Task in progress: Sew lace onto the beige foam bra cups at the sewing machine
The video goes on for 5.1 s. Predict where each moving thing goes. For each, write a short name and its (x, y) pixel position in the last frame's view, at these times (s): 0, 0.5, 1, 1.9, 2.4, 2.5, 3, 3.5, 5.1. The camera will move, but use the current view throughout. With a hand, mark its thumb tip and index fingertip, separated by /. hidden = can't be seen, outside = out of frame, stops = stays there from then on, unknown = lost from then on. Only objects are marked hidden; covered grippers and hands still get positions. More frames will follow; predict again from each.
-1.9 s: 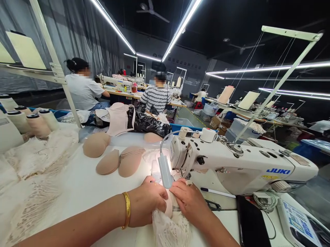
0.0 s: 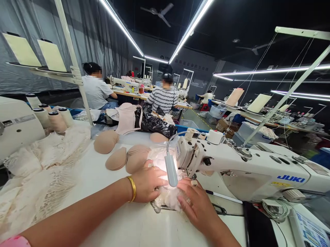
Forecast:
beige foam bra cup with lace: (166, 185) (168, 186) (165, 177) (168, 178) (167, 177) (167, 177) (166, 175) (163, 171) (160, 172)
left hand: (157, 192)/(160, 190) (157, 207)/(158, 198) unknown
right hand: (180, 195)/(175, 186) (186, 190)/(182, 194) (181, 191)/(174, 190) (184, 186)/(180, 183) (185, 184)/(182, 182) (185, 184)/(182, 182) (183, 188)/(178, 185) (180, 196)/(173, 200) (180, 189)/(174, 187)

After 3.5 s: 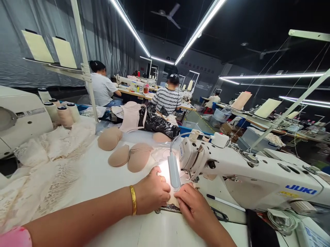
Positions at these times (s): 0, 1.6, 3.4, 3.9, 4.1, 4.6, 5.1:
sheer cream lace piece: hidden hidden hidden (35, 164) (60, 178) (138, 221) (140, 223)
black thread snips: (218, 216) (218, 216) (218, 216) (218, 216) (218, 216) (207, 207) (153, 238)
left hand: (165, 196)/(159, 200) (150, 192)/(158, 197) (29, 220)/(39, 220) (51, 156)/(45, 150) unknown
right hand: (181, 198)/(174, 201) (181, 190)/(175, 188) unknown

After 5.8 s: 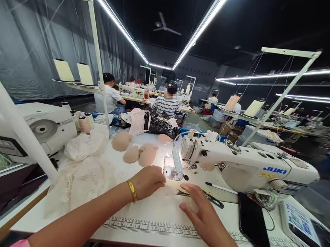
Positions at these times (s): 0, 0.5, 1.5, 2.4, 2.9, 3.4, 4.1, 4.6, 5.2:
sheer cream lace piece: (168, 193) (162, 195) (151, 197) (155, 198) (160, 183) (162, 177) (168, 176) stops
left hand: (163, 183)/(163, 188) (162, 183)/(155, 187) (143, 167)/(142, 163) (162, 183)/(156, 184) (162, 177)/(159, 174) (159, 182)/(162, 185) (167, 180)/(166, 185) (172, 179)/(170, 182) (173, 177)/(172, 178)
right hand: (182, 202)/(180, 187) (177, 186)/(175, 192) (165, 184)/(168, 182) (170, 184)/(172, 178) (178, 180)/(174, 173) (175, 182)/(174, 185) (184, 185)/(177, 188) (182, 183)/(177, 184) (184, 181)/(178, 183)

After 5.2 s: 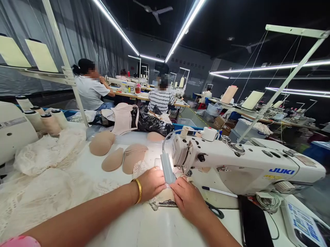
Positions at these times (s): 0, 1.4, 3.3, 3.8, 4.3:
sheer cream lace piece: (159, 183) (149, 229) (171, 206) (171, 205) (168, 197)
beige foam bra cup: hidden (153, 241) (171, 198) (172, 197) (168, 191)
left hand: (165, 185)/(164, 187) (140, 199)/(154, 211) unknown
right hand: (177, 190)/(171, 192) (164, 238)/(171, 199) (181, 189)/(171, 190) (183, 190)/(171, 190) (181, 194)/(170, 199)

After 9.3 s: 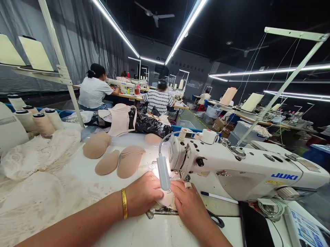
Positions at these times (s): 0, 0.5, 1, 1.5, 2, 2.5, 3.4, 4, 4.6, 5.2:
sheer cream lace piece: (166, 196) (167, 196) (167, 196) (165, 194) (160, 181) (154, 174) (153, 177) stops
beige foam bra cup: (166, 195) (167, 194) (167, 194) (165, 192) (159, 179) (156, 171) (153, 174) stops
sheer cream lace piece: hidden hidden hidden hidden hidden hidden (126, 240) outside (130, 243) (131, 241)
left hand: (155, 195)/(155, 200) (155, 194)/(156, 200) (154, 194)/(155, 201) (153, 193)/(156, 199) (160, 196)/(156, 203) (154, 199)/(155, 198) (121, 222)/(111, 230) (136, 217)/(131, 212) (124, 182)/(124, 178) (131, 149)/(129, 148)
right hand: (181, 196)/(169, 193) (181, 189)/(174, 184) (183, 187)/(176, 186) (180, 191)/(174, 192) (177, 197)/(169, 200) (175, 194)/(169, 194) outside/(138, 206) (141, 229)/(143, 213) (150, 196)/(151, 210) (148, 195)/(150, 207)

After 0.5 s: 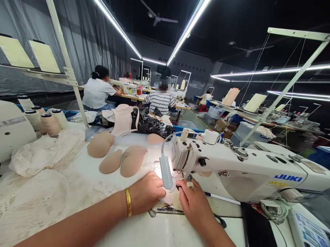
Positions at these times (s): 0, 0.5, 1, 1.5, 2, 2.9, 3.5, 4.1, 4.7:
sheer cream lace piece: (169, 195) (169, 195) (168, 193) (162, 181) (157, 173) (156, 176) stops
beige foam bra cup: (169, 193) (169, 193) (168, 191) (161, 178) (158, 170) (156, 172) stops
sheer cream lace piece: hidden hidden hidden hidden hidden (131, 236) outside (133, 238) (134, 238)
left hand: (157, 193)/(158, 199) (157, 193)/(157, 199) (156, 192)/(159, 198) (162, 194)/(158, 201) (156, 197)/(158, 197) (125, 217)/(116, 225) (140, 214)/(134, 209) (127, 180)/(127, 177) (134, 149)/(131, 147)
right hand: (183, 188)/(176, 183) (185, 186)/(178, 185) (182, 190)/(176, 192) (179, 197)/(171, 199) (177, 193)/(171, 194) (135, 245)/(142, 203) (145, 225)/(146, 211) (153, 194)/(154, 208) (151, 194)/(152, 205)

